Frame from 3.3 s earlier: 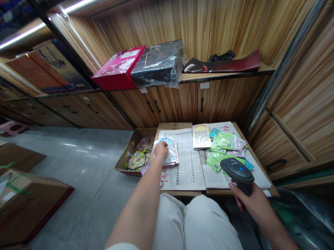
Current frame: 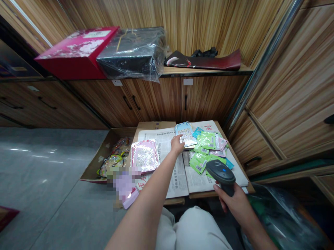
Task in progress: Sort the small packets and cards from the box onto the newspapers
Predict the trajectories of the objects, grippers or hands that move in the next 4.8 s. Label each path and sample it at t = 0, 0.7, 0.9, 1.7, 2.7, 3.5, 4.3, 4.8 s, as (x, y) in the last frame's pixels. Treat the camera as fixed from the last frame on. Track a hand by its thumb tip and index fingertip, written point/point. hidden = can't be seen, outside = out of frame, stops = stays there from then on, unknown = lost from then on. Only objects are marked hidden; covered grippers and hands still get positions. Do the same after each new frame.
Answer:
pink sticker card: (145, 155) (145, 155) (145, 155) (144, 156) (184, 136) stops
left hand: (184, 144)/(182, 135) (173, 145)/(171, 139) (156, 150)/(155, 145) (143, 160)/(131, 151) (180, 142)/(178, 140) (180, 143)/(177, 140) (174, 141)/(171, 137) unknown
right hand: (214, 185)/(217, 184) (212, 187)/(216, 186) (211, 191)/(214, 190) (209, 192)/(213, 191) (216, 189)/(220, 191) (212, 187)/(216, 190) (217, 184)/(220, 185) (217, 183)/(221, 185)

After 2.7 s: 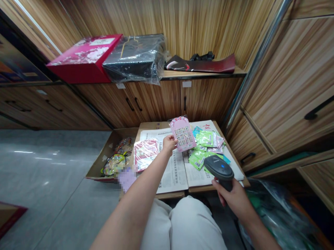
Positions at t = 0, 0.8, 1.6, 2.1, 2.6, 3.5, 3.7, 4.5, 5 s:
pink sticker card: (183, 134) (183, 135) (181, 135) (182, 134) (183, 134) (173, 139) stops
red packet with barcode: (146, 154) (146, 154) (146, 154) (146, 154) (146, 154) (146, 154) (147, 155) (144, 152) (164, 135)
left hand: (180, 140)/(178, 138) (179, 141)/(177, 139) (174, 139)/(171, 136) unknown

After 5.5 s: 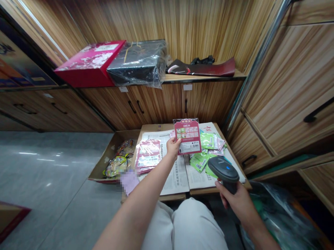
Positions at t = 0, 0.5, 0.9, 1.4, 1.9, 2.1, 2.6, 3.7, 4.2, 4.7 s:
black handheld barcode scanner: (224, 172) (225, 171) (231, 170) (230, 170) (225, 175) (224, 177) (216, 177) (220, 171) (222, 171) (232, 170)
red packet with barcode: (187, 136) (188, 137) (197, 137) (199, 139) (202, 139) stops
red packet with barcode: (148, 155) (148, 155) (148, 155) (148, 155) (148, 155) (148, 155) (148, 156) (182, 131) (185, 133) (195, 135)
left hand: (183, 139)/(181, 137) (184, 138)/(182, 137) (191, 137)/(187, 136) (191, 141)/(191, 138) (175, 144)/(175, 139) (164, 149)/(160, 145) (156, 160)/(140, 153) (178, 136)/(175, 134) (181, 138)/(178, 136) (188, 138)/(185, 136)
right hand: (215, 181)/(219, 183) (216, 179)/(219, 181) (221, 177)/(224, 179) (220, 177)/(223, 179) (215, 184)/(219, 186) (213, 186)/(217, 187) (206, 187)/(211, 188) (210, 180)/(214, 182) (212, 179)/(215, 182) (221, 179)/(225, 181)

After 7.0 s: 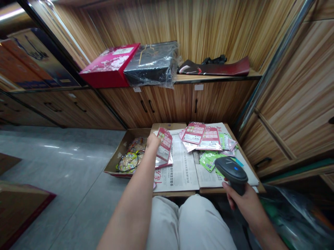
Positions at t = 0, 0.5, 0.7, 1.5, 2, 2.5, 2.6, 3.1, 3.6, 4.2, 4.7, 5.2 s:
black handheld barcode scanner: (232, 173) (238, 172) (239, 171) (250, 171) (254, 172) (250, 172) (249, 173) (245, 175) (240, 174) stops
red packet with barcode: (182, 138) (193, 132) (196, 133) (207, 137) (215, 138) (214, 140) stops
red packet with barcode: hidden (161, 151) (161, 151) (161, 151) (161, 151) (161, 151) (161, 151) (161, 151) (161, 153) (159, 152) (158, 151) (161, 143)
right hand: (222, 181)/(226, 183) (228, 180)/(230, 182) (229, 180)/(231, 183) (238, 177)/(240, 180) (243, 176)/(244, 180) (239, 178)/(241, 180) (238, 178)/(239, 180) (232, 183)/(235, 183) (227, 181)/(231, 183) stops

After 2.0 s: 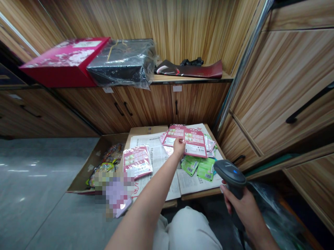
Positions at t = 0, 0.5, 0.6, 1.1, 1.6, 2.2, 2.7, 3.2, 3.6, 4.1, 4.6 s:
black handheld barcode scanner: (231, 176) (227, 177) (226, 178) (222, 181) (217, 181) (217, 181) (218, 182) (217, 182) (217, 179) (216, 177) (223, 177)
red packet with barcode: (137, 162) (137, 162) (137, 162) (137, 162) (136, 165) (135, 164) (134, 163) (133, 154) (167, 138) (175, 138) (182, 139)
left hand: (186, 143)/(184, 140) (184, 146)/(184, 141) (182, 145)/(182, 140) (141, 159)/(136, 154) (139, 166)/(126, 161) unknown
right hand: (220, 184)/(222, 185) (216, 185)/(219, 186) (216, 186)/(218, 186) (210, 192)/(213, 191) (205, 191)/(210, 191) (206, 191)/(209, 192) (206, 193)/(210, 194) (206, 193)/(210, 194) (207, 190)/(210, 191) (206, 187)/(210, 188) (213, 186)/(216, 187)

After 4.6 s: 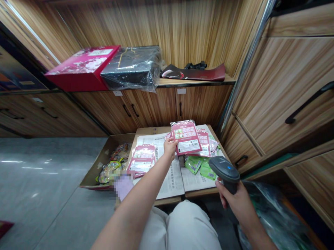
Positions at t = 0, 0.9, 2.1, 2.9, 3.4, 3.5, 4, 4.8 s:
black handheld barcode scanner: (225, 173) (231, 173) (232, 176) (231, 181) (225, 186) (222, 185) (216, 185) (215, 179)
red packet with barcode: (186, 138) (199, 142) (196, 142) stops
red packet with barcode: (141, 160) (141, 160) (141, 160) (141, 160) (141, 160) (141, 160) (139, 163) (174, 139)
left hand: (180, 140)/(175, 139) (189, 148)/(190, 143) (190, 155)/(195, 150) (194, 160)/(197, 147) (153, 157)/(149, 149) (144, 163)/(138, 155) (140, 167)/(130, 157) (172, 146)/(169, 144)
right hand: (215, 181)/(218, 183) (221, 180)/(224, 183) (221, 185)/(224, 187) (219, 190)/(224, 193) (213, 195)/(217, 198) (210, 196)/(214, 198) (204, 195)/(210, 197) (204, 188)/(209, 192)

